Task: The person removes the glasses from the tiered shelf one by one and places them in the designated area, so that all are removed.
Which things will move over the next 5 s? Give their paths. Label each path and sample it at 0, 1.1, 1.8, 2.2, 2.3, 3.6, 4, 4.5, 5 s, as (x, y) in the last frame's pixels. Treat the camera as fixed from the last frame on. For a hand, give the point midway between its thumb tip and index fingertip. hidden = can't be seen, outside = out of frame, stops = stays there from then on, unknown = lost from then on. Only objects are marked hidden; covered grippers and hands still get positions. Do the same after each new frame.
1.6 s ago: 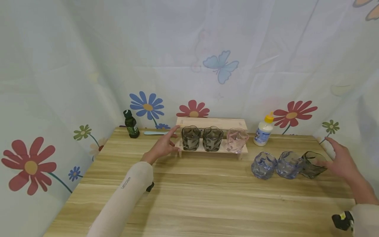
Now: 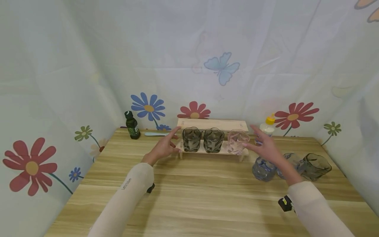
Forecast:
pink glass: (237, 142) (237, 141) (237, 142) (237, 142) (237, 142) (240, 139) (244, 143) (250, 151) (260, 164)
right hand: (242, 134) (230, 137) (229, 137) (229, 137) (229, 137) (232, 135) (236, 138) (240, 146) (249, 161)

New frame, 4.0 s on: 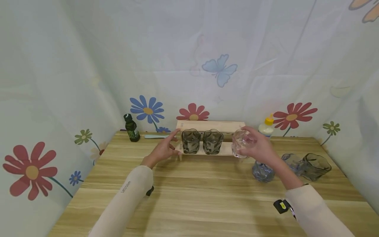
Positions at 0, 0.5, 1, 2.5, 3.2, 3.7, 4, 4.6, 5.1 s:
pink glass: (243, 144) (249, 152) (258, 165) (270, 190) (270, 189) (271, 188) (271, 192) stops
right hand: (235, 139) (239, 147) (248, 162) (259, 186) (261, 187) (264, 183) (266, 173) (243, 150) (228, 141)

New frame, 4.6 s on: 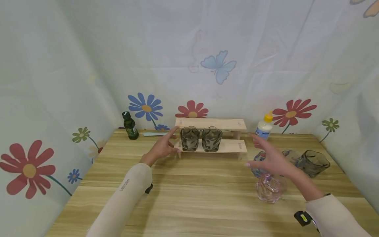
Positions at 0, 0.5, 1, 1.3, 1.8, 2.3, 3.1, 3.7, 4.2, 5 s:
smoky gray glass: (211, 140) (211, 140) (211, 140) (211, 140) (211, 140) (211, 139) (212, 139) (224, 136) (247, 139) (285, 155)
right hand: (242, 148) (227, 139) (216, 136) (213, 135) (205, 134) (202, 135) (203, 135) (216, 132) (238, 134) (273, 149)

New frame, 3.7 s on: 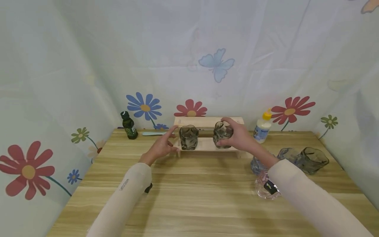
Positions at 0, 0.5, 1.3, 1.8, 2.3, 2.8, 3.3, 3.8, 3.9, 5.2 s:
smoky gray glass: (223, 134) (246, 137) (284, 153) (300, 163) (306, 174) (300, 180) (298, 181) stops
right hand: (215, 131) (237, 132) (272, 147) (288, 158) (294, 167) (289, 173) stops

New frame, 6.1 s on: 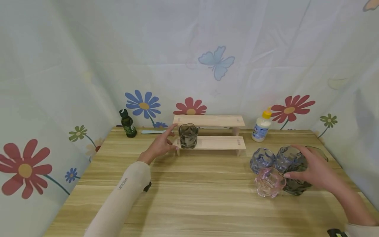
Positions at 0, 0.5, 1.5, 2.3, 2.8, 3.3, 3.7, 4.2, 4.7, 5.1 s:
smoky gray glass: (188, 136) (188, 136) (188, 136) (188, 136) (188, 136) (188, 136) (188, 136) (191, 135) (194, 136) (199, 132)
right hand: (280, 158) (252, 142) (211, 135) (188, 132) (182, 132) (180, 133) (180, 133) (184, 132) (187, 132) (191, 129)

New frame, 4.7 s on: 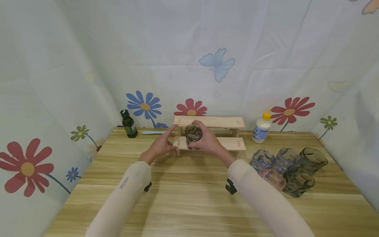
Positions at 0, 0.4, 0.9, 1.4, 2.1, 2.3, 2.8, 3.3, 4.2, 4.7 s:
smoky gray glass: (194, 136) (199, 133) (221, 130) (244, 135) (266, 140) (272, 143) (289, 150) (315, 159) (335, 175) (328, 182)
right hand: (187, 133) (192, 130) (212, 126) (234, 131) (256, 135) (260, 137) (277, 144) (302, 151) (323, 167) (315, 172)

